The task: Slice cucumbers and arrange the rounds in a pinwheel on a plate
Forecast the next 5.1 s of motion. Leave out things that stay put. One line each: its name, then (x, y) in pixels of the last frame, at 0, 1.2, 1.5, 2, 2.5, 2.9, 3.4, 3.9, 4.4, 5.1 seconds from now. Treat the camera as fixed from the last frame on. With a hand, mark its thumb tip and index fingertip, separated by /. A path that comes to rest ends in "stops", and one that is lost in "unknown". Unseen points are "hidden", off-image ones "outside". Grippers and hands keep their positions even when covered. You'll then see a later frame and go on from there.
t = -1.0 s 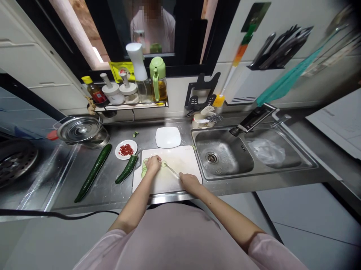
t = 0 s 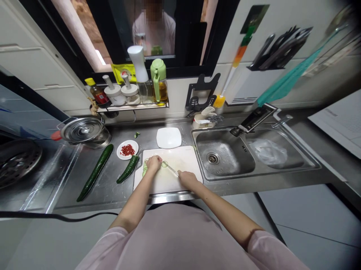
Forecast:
black-handled cleaver: (174, 172) (181, 182) (177, 182) (172, 184) (197, 172) (199, 162) (194, 153) (192, 168) stops
white square plate: (169, 138) (169, 138) (169, 138) (169, 138) (169, 138) (169, 138) (169, 138) (169, 138) (170, 138) (171, 155)
thin cucumber round: (164, 164) (166, 164) (167, 165) (156, 169) (143, 174) (145, 178) stops
left hand: (160, 161)/(162, 161) (162, 163)/(163, 162) (166, 165)/(165, 165) (143, 177)/(143, 176) (146, 171)/(143, 168) (160, 167)/(158, 165) (162, 150)/(158, 147) (159, 144)/(156, 141) (159, 144)/(159, 143) (158, 164)/(157, 161)
right hand: (182, 176)/(179, 175) (188, 184)/(187, 184) (187, 182)/(187, 182) (186, 182)/(186, 182) (197, 170)/(198, 171) (196, 162)/(198, 161) (196, 163)/(199, 162) (185, 140)/(187, 139) (183, 140)/(182, 138) (188, 155)/(186, 154)

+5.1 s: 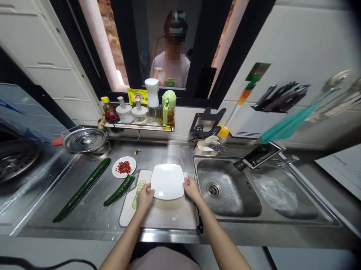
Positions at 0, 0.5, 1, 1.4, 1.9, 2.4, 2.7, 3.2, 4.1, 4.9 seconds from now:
white square plate: (168, 181) (165, 195) stops
thin cucumber round: (135, 205) (135, 205) (135, 205) (135, 205) (135, 205) (135, 205) (150, 199) (160, 197) (160, 187) (163, 182)
left hand: (152, 189)/(151, 186) (148, 205)/(148, 200) (148, 204)/(148, 199) (148, 204)/(147, 197) (134, 208)/(129, 203) (134, 205)/(133, 205) (150, 199)/(146, 198) (159, 195)/(155, 195) (162, 190)/(158, 180) (163, 183)/(162, 177)
right hand: (185, 184)/(183, 182) (184, 198)/(182, 196) (183, 198)/(181, 195) (182, 196)/(180, 194) (180, 194)/(184, 188) (181, 198)/(181, 194) (171, 197)/(170, 193) (164, 195)/(163, 196) (164, 192)/(163, 194) (166, 186)/(166, 188)

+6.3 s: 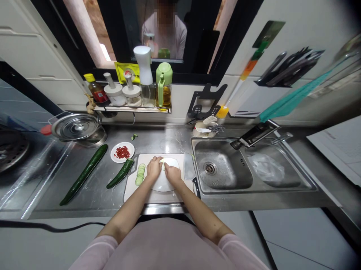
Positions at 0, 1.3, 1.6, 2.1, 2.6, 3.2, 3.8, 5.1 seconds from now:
thin cucumber round: (139, 181) (139, 181) (139, 181) (139, 181) (137, 182) (161, 171) (165, 177) (167, 180)
left hand: (161, 162)/(163, 158) (153, 163)/(153, 160) (145, 180)/(145, 177) (139, 182)/(135, 181) (139, 181)/(137, 180) (160, 173)/(160, 168) (163, 175)/(164, 171) (163, 177)/(165, 176)
right hand: (166, 167)/(165, 164) (170, 170)/(169, 165) (184, 179)/(181, 175) (183, 182)/(180, 177) (180, 182)/(177, 178) (161, 172)/(162, 174) (165, 172)/(167, 177) (166, 175)/(167, 179)

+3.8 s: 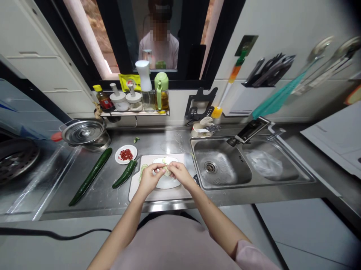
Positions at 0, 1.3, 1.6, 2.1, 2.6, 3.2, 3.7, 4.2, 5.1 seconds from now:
thin cucumber round: (167, 171) (169, 174) (168, 173) (165, 167) (166, 164) (165, 162) stops
left hand: (165, 169)/(166, 166) (165, 171)/(167, 171) (167, 173)/(166, 169) (166, 170)/(164, 164) (166, 165)/(163, 163) (163, 164)/(162, 162) stops
right hand: (167, 166)/(168, 171) (168, 169)/(169, 173) (166, 167)/(169, 172) (166, 168)/(169, 173) (166, 163)/(168, 164) (167, 161)/(167, 162) (168, 160)/(168, 161) (168, 160)/(169, 159) (170, 160)/(173, 159)

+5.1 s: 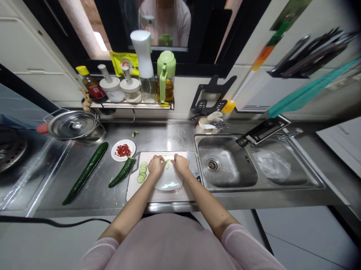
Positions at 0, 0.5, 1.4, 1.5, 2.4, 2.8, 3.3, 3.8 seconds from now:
thin cucumber round: (140, 179) (140, 179) (140, 179) (140, 179) (146, 177) (158, 174) (168, 170) (166, 167)
left hand: (165, 161)/(163, 161) (165, 161)/(164, 161) (148, 183)/(147, 181) (144, 184)/(142, 181) (145, 177)/(142, 177) (157, 175)/(153, 172) (167, 171)/(163, 167) (166, 168)/(164, 162)
right hand: (172, 160)/(175, 158) (173, 160)/(175, 162) (179, 176)/(178, 177) (179, 177)/(178, 178) (175, 178)/(174, 180) (171, 174)/(171, 176) (170, 168)/(170, 169) (170, 172)/(167, 171)

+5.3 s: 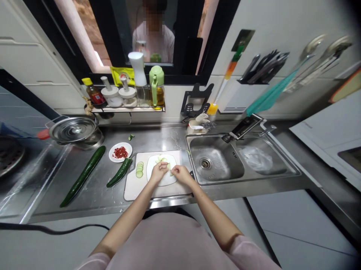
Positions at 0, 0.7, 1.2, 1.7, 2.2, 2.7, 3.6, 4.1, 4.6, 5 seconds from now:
thin cucumber round: (139, 175) (139, 175) (139, 175) (139, 175) (139, 175) (139, 175) (139, 175) (139, 175) (140, 173) (151, 168)
left hand: (170, 168)/(167, 164) (169, 166)/(171, 164) (170, 166)/(170, 164) (170, 167)/(170, 165) (169, 167)/(170, 165) (169, 167)/(170, 165) (148, 177)/(148, 175) (139, 174)/(133, 174) (140, 175)/(137, 173) (150, 167)/(148, 165)
right hand: (172, 170)/(172, 173) (174, 169)/(173, 169) (174, 171)/(173, 170) (174, 172)/(172, 170) (174, 171)/(173, 170) (173, 171)/(172, 169) (178, 171)/(177, 167) (175, 170)/(173, 168) (175, 171)/(172, 169) (163, 166)/(162, 162)

